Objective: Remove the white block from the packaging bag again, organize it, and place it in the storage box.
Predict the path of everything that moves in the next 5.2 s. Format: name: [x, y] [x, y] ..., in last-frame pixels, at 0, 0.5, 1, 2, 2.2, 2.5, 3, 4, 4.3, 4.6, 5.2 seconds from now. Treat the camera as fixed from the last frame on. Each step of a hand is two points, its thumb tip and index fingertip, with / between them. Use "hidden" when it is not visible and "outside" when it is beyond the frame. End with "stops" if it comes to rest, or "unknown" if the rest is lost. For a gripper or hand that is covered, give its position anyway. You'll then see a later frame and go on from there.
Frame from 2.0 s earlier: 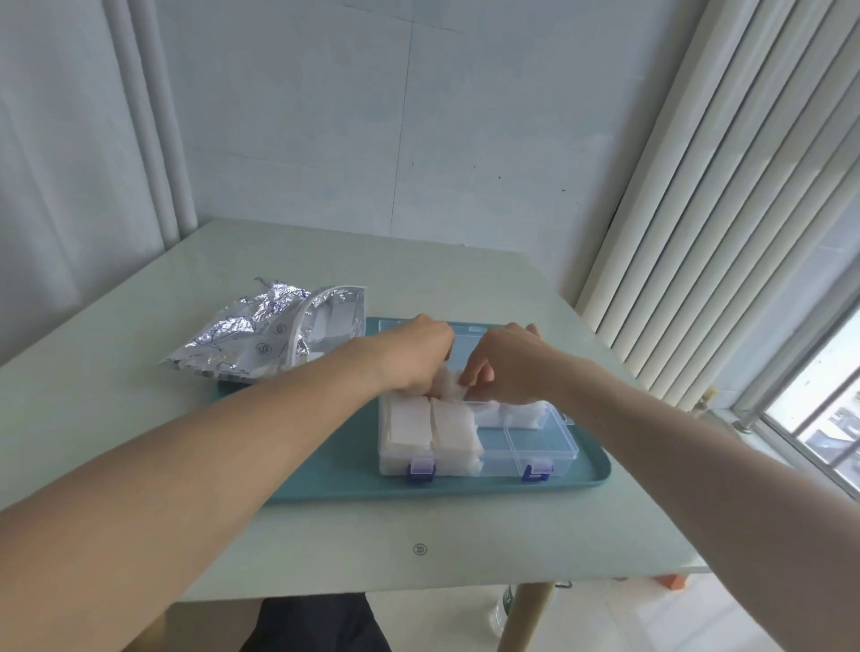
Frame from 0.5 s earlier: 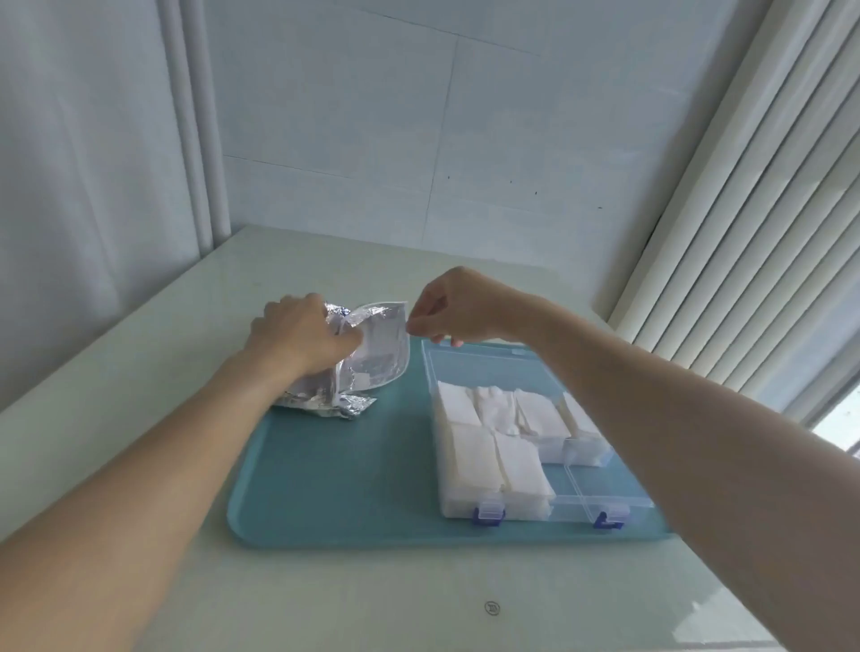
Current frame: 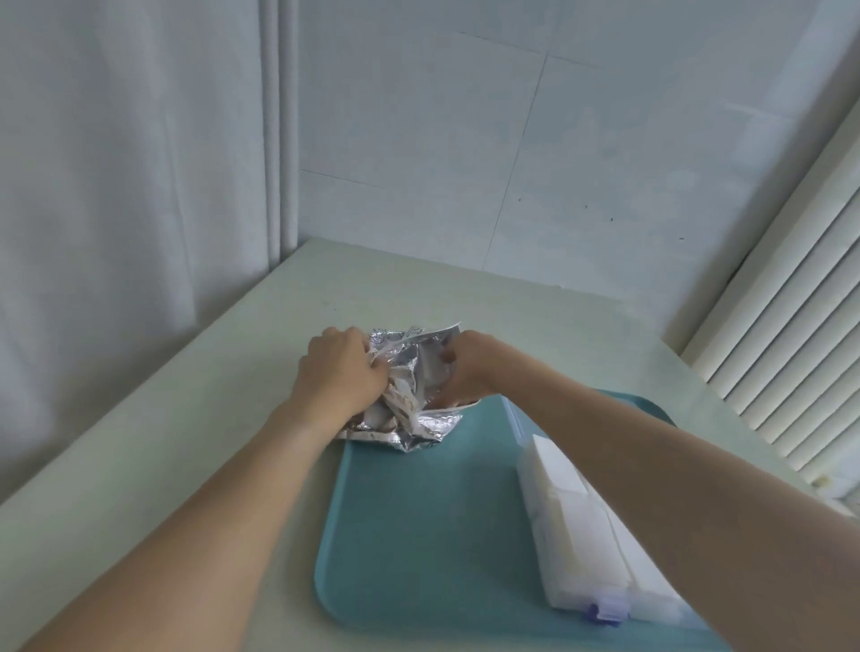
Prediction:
silver foil packaging bag: [400, 390] [386, 384] [393, 379] [422, 384] [441, 376] stops
stack of white cotton pads: hidden hidden hidden [479, 356] [528, 357] [575, 357] [599, 341] [575, 332] [582, 333] [588, 349] [607, 336]
left hand: [377, 353]/[366, 358] [350, 333]/[359, 349] [358, 335]/[365, 359] [427, 330]/[396, 320] [442, 324]/[429, 305] [581, 339]/[511, 323] [584, 351]/[583, 340] [565, 332]/[569, 332] [569, 333]/[575, 334] [569, 350]/[578, 351] [534, 330]/[545, 331]
right hand: [422, 406]/[441, 373] [397, 397]/[403, 388] [415, 367]/[425, 380] [487, 339]/[499, 348] [528, 344]/[539, 352] [579, 340]/[571, 352] [643, 327]/[621, 346] [625, 348]/[617, 342] [624, 325]/[602, 355] [606, 337]/[609, 354] [647, 318]/[651, 343]

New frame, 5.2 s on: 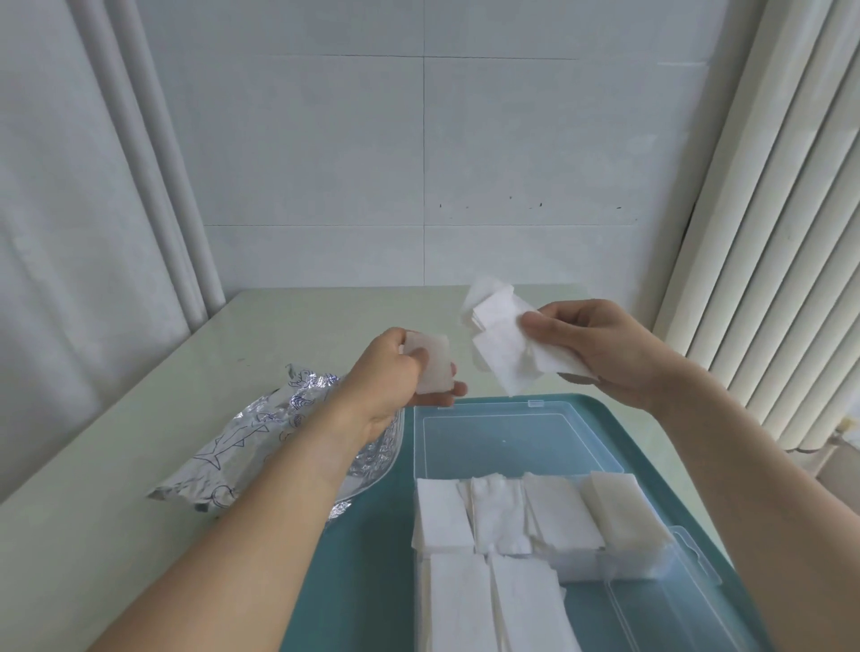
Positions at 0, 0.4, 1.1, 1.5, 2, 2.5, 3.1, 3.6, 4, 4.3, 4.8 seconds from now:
stack of white cotton pads: [494, 345] [484, 382] [464, 366] [470, 356] [466, 355] [466, 385] [482, 365] [480, 385] [494, 391] [495, 379] [486, 392]
left hand: [424, 352]/[438, 350] [459, 332]/[488, 359] [426, 345]/[440, 339] [461, 322]/[491, 343] [461, 348]/[476, 347] [490, 352]/[485, 363] [467, 370]/[473, 379] [465, 312]/[520, 387] [515, 401]/[527, 416] [510, 417]/[528, 424] [488, 335]/[521, 382]
right hand: [524, 319]/[533, 346] [495, 365]/[518, 389] [486, 356]/[503, 360] [489, 339]/[506, 353] [499, 341]/[497, 348] [480, 365]/[480, 368] [528, 349]/[534, 356] [495, 375]/[502, 378] [500, 346]/[494, 333] [510, 324]/[511, 335] [509, 343]/[508, 357]

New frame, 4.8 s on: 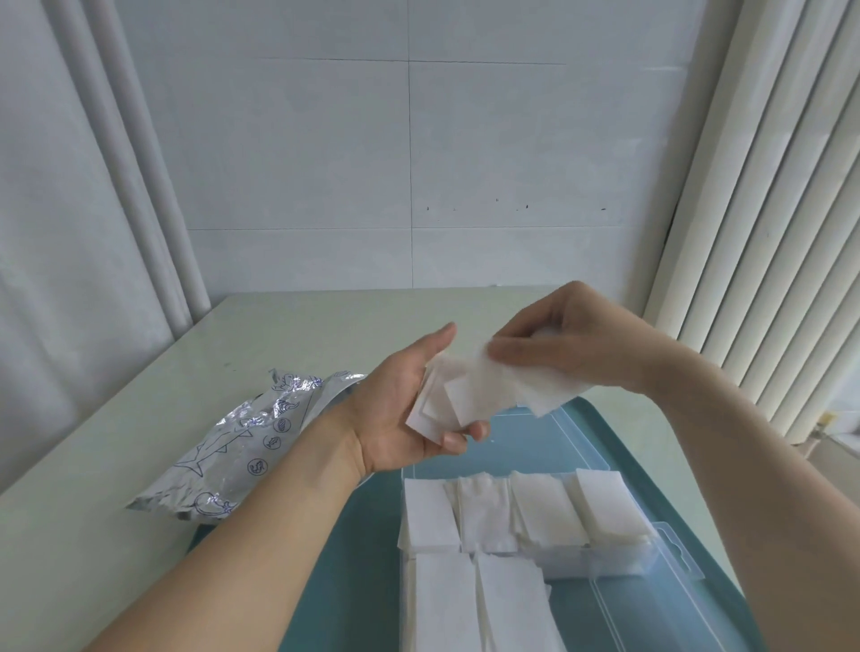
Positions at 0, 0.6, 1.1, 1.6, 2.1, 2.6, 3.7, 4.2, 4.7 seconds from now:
stack of white cotton pads: [470, 393] [466, 363] [464, 406] [462, 411] [460, 372] [455, 379] [459, 373] [452, 351] [453, 342]
left hand: [472, 336]/[505, 382] [463, 345]/[493, 352] [490, 371]/[503, 387] [490, 377]/[502, 382] [498, 382]/[508, 367] [484, 363]/[494, 365] [468, 351]/[497, 374] [456, 344]/[471, 357] [453, 327]/[471, 337]
right hand: [492, 344]/[492, 358] [504, 323]/[510, 344] [473, 359]/[472, 356] [449, 462]/[435, 343] [441, 432]/[459, 317] [470, 355]/[482, 342] [475, 358]/[496, 338] [502, 325]/[500, 333] [481, 339]/[476, 344]

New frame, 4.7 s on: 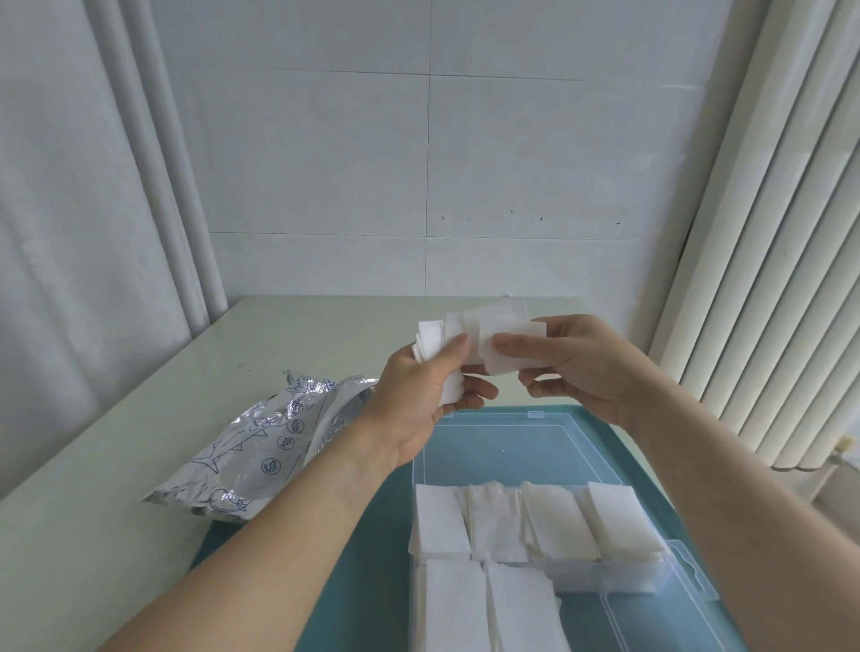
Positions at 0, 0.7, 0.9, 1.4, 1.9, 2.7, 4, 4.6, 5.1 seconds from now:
stack of white cotton pads: [468, 350] [475, 401] [473, 392] [471, 392] [464, 377] [460, 378] [465, 391] [470, 392] [474, 383]
left hand: [468, 335]/[485, 345] [487, 364]/[508, 406] [479, 341]/[512, 380] [501, 370]/[516, 358] [515, 398]/[513, 384] [506, 379]/[503, 373] [513, 381]/[522, 371] [507, 377]/[527, 365] [493, 362]/[520, 360]
right hand: [495, 347]/[490, 353] [506, 370]/[523, 360] [512, 367]/[505, 360] [460, 450]/[442, 319] [460, 437]/[469, 353] [453, 430]/[460, 338] [456, 446]/[436, 352] [460, 437]/[452, 371] [456, 424]/[456, 359]

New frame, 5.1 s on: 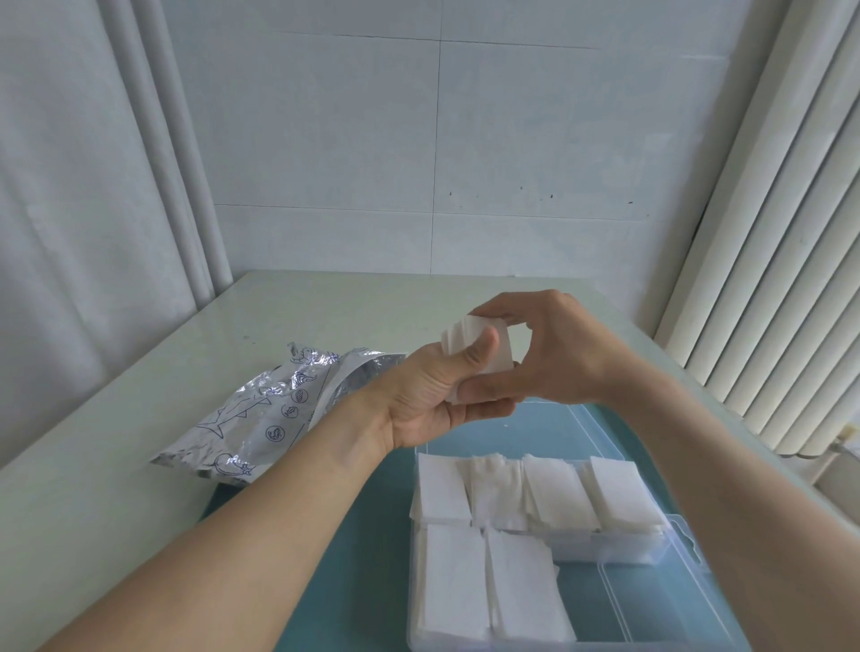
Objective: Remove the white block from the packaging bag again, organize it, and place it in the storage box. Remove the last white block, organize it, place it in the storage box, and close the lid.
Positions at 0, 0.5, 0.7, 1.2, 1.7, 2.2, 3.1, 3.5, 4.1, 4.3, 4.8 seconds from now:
stack of white cotton pads: [478, 355] [484, 352] [482, 351] [484, 354] [475, 364] [469, 386] [591, 561] [595, 596] [601, 623] stops
left hand: [499, 332]/[526, 333] [486, 334]/[512, 338] [497, 350]/[506, 342] [479, 317]/[515, 331] [471, 287]/[526, 343] [514, 380]/[523, 361] [528, 544]/[478, 532] [515, 568]/[475, 563] [543, 549]/[489, 572] [423, 379]/[405, 399] [263, 410]/[247, 421]
right hand: [459, 394]/[462, 331] [485, 375]/[489, 330] [488, 371]/[498, 331] [468, 400]/[480, 339] [464, 406]/[461, 324] [467, 407]/[460, 349] [586, 516]/[587, 511] [581, 576]/[604, 548] [591, 585]/[611, 590] [599, 527]/[629, 532] [331, 408]/[332, 414]

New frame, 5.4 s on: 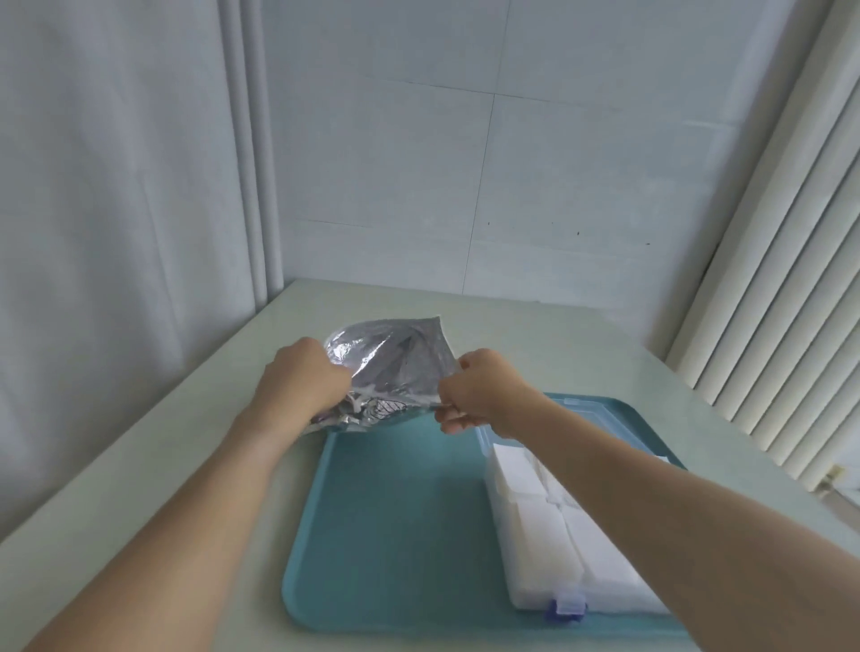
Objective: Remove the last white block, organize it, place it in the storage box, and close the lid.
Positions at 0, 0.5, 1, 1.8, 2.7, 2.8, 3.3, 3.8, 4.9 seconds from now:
silver foil packaging bag: [380, 374] [415, 387] [404, 396] [378, 413] [388, 415] [390, 416] [424, 412] stops
loose bunch of white cotton pads: hidden hidden [418, 378] [405, 393] [418, 390] [418, 375] [496, 344] [517, 340] [512, 312]
left hand: [335, 369]/[320, 378] [396, 375]/[386, 370] [393, 362]/[381, 375] [397, 351]/[365, 373] [382, 360]/[363, 381] [381, 366]/[363, 383] [470, 296]/[446, 295] [519, 335]/[519, 322] [492, 334]/[486, 340]
right hand: [451, 396]/[448, 385] [466, 387]/[465, 390] [461, 385]/[468, 374] [407, 390]/[403, 398] [428, 386]/[442, 395] [440, 372]/[448, 377] [497, 364]/[496, 369] [523, 355]/[509, 360] [511, 310]/[518, 316]

